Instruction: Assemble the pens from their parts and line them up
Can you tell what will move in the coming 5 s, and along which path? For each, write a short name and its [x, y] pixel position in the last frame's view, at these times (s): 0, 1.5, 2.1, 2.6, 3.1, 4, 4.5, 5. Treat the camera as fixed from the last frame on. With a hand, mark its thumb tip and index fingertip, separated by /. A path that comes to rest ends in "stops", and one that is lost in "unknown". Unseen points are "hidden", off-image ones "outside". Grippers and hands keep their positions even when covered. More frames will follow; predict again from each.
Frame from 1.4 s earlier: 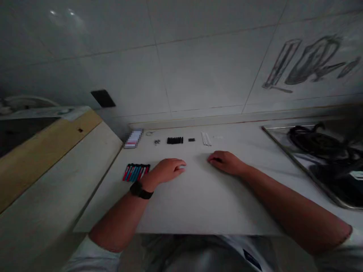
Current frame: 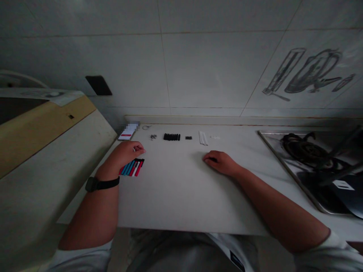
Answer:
red pen barrel with black clip: [140, 167] [193, 155] [197, 155] [196, 156] [192, 155] stops
left hand: [145, 151]/[143, 152] [192, 158]/[190, 155] [188, 159]/[189, 158] [192, 162]/[193, 161] [190, 160]/[191, 158] stops
right hand: [206, 161]/[203, 162] [196, 157]/[195, 162] [199, 156]/[198, 155] [197, 160]/[196, 158] [224, 138]/[221, 135] [225, 143]/[224, 145] [216, 150]/[215, 151] [214, 152]/[210, 153]

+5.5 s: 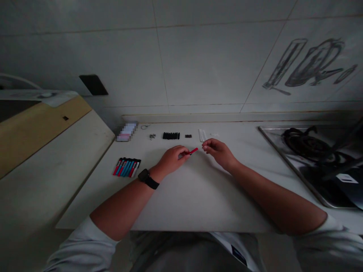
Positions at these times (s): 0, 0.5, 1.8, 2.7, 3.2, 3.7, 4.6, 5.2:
red pen barrel with black clip: [192, 152] [193, 153] [194, 152] [196, 172] stops
left hand: [189, 156]/[189, 155] [191, 157]/[191, 156] [189, 155]/[189, 154] [196, 165]/[193, 165] [150, 139]/[150, 133] [150, 142]/[153, 140] [170, 154]/[171, 156] [175, 155]/[174, 155]
right hand: [203, 147]/[204, 147] [200, 149]/[200, 149] [200, 153]/[199, 151] [203, 171]/[203, 169] [202, 159]/[203, 161] [202, 159]/[202, 162] [183, 135]/[179, 135] [181, 137]/[180, 137]

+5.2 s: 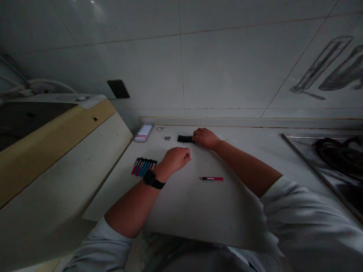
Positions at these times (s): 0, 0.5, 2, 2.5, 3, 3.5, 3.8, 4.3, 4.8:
black pen grip section: [193, 139] [197, 136] [211, 154] stops
small metal pen tip: hidden [186, 149] [204, 153] stops
left hand: [190, 159]/[188, 159] [190, 151]/[190, 151] [204, 155]/[203, 152] stops
right hand: [196, 141]/[194, 141] [198, 137]/[195, 136] [212, 156]/[212, 153] [213, 156]/[212, 154] [213, 156]/[212, 154] [215, 153]/[214, 160] [213, 157]/[212, 156] [212, 158]/[212, 153] [212, 156]/[212, 157]

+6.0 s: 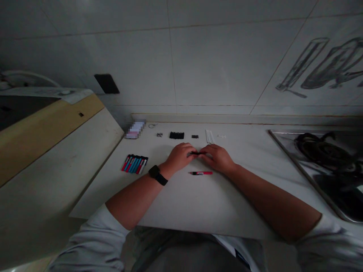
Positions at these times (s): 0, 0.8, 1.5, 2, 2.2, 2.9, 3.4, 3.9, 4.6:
black pen grip section: [196, 153] [192, 148] stops
left hand: [197, 156]/[197, 154] [192, 150]/[192, 149] stops
right hand: [200, 155]/[200, 154] [202, 138]/[199, 137] [202, 139]/[200, 139] [202, 138]/[200, 139] [202, 139]/[199, 140] [200, 144]/[200, 144] [199, 146]/[197, 145] [215, 128]/[212, 125] [217, 142]/[214, 141]

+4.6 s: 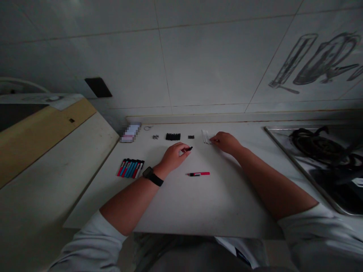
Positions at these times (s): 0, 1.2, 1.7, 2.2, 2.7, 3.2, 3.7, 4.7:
white ink refill: [208, 137] [213, 138] [214, 145] [208, 135] [202, 138] [199, 142] [196, 142] [194, 142]
right hand: [214, 141]/[211, 140] [221, 143]/[219, 142] [225, 150]/[222, 148] [206, 142]/[206, 141] [200, 142]/[200, 142] [196, 146]/[195, 147] [200, 141]/[199, 141] [205, 170]/[206, 170]

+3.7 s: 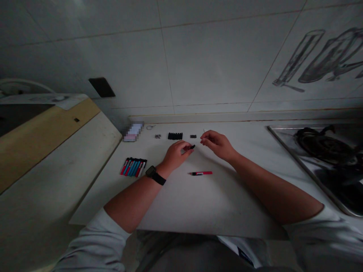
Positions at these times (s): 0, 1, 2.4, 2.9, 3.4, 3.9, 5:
red pen barrel with black clip: [201, 173] [201, 168] [212, 137] [211, 139] [207, 144] [204, 148] [203, 151]
right hand: [202, 141]/[201, 140] [207, 170]/[208, 169] [206, 139]/[205, 138] [205, 140]/[206, 140] [203, 145]/[202, 145] [200, 149]/[199, 149] [199, 151]/[198, 151]

